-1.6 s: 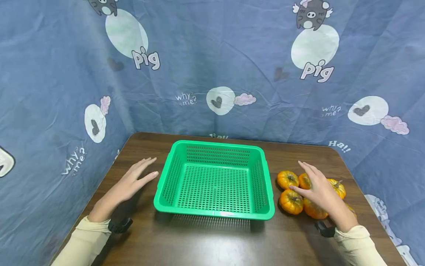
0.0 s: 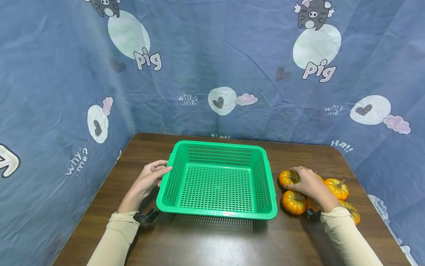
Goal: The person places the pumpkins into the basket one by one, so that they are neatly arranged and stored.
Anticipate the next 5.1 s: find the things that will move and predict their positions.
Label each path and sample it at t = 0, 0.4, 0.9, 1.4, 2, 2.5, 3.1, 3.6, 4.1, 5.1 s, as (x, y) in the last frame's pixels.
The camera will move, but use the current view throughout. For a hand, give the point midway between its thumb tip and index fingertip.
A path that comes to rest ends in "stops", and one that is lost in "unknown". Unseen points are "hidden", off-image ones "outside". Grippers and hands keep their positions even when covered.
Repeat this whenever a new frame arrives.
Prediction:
small orange pumpkin: (288, 179) (288, 179) (288, 178) (287, 174) (285, 169) (278, 164) (264, 160) (251, 160) (238, 161) (214, 165)
right hand: (279, 176) (279, 178) (278, 176) (277, 173) (275, 166) (268, 163) (255, 159) (243, 159) (231, 160) (206, 164)

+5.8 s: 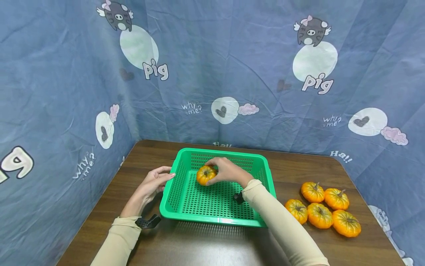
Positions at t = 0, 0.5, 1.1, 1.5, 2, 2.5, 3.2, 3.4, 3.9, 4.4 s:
right hand: (199, 175) (197, 176) (194, 176) (195, 175) (197, 172) (200, 166) (214, 157) (221, 157) (241, 159) (264, 165)

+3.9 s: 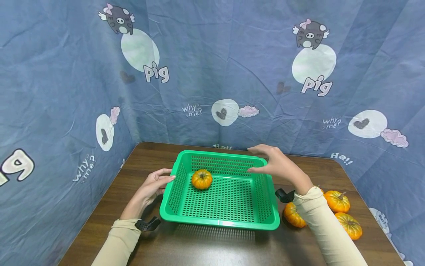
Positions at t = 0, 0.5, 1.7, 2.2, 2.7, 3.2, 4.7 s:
small orange pumpkin: (317, 192) (317, 192) (313, 194) (312, 187) (308, 186) (308, 186) (309, 182)
right hand: (241, 161) (264, 167) (299, 183) (303, 182) (304, 182) (302, 184) (302, 181)

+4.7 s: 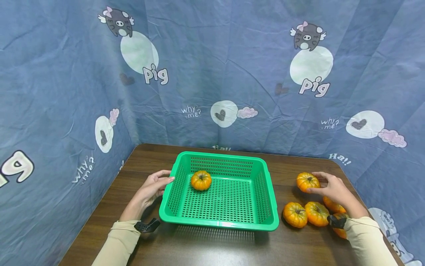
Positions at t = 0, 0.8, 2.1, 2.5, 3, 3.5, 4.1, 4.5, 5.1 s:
small orange pumpkin: (308, 183) (293, 174) (267, 171) (259, 171) (249, 172) (241, 174) (230, 177) (228, 180) (225, 182)
right hand: (301, 181) (287, 173) (261, 170) (253, 170) (243, 170) (234, 173) (224, 175) (221, 178) (218, 180)

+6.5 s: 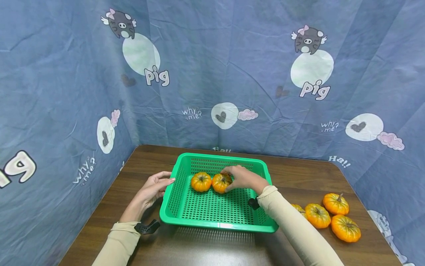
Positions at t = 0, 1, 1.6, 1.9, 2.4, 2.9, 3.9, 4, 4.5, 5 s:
right hand: (216, 182) (230, 169) (250, 166) (261, 169) (280, 174) (297, 183) (325, 193) (326, 194) stops

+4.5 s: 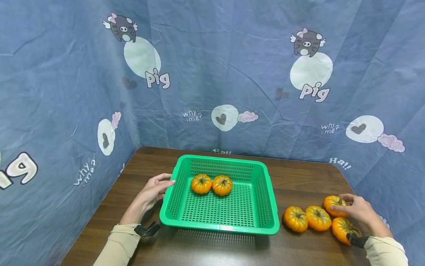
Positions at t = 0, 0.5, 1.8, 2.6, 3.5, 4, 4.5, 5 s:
orange pumpkin with long stem: (335, 206) (336, 204) (320, 192) (295, 184) (268, 178) (257, 178) (251, 180) (247, 184)
right hand: (327, 200) (327, 198) (310, 186) (286, 179) (259, 174) (247, 175) (241, 176) (237, 182)

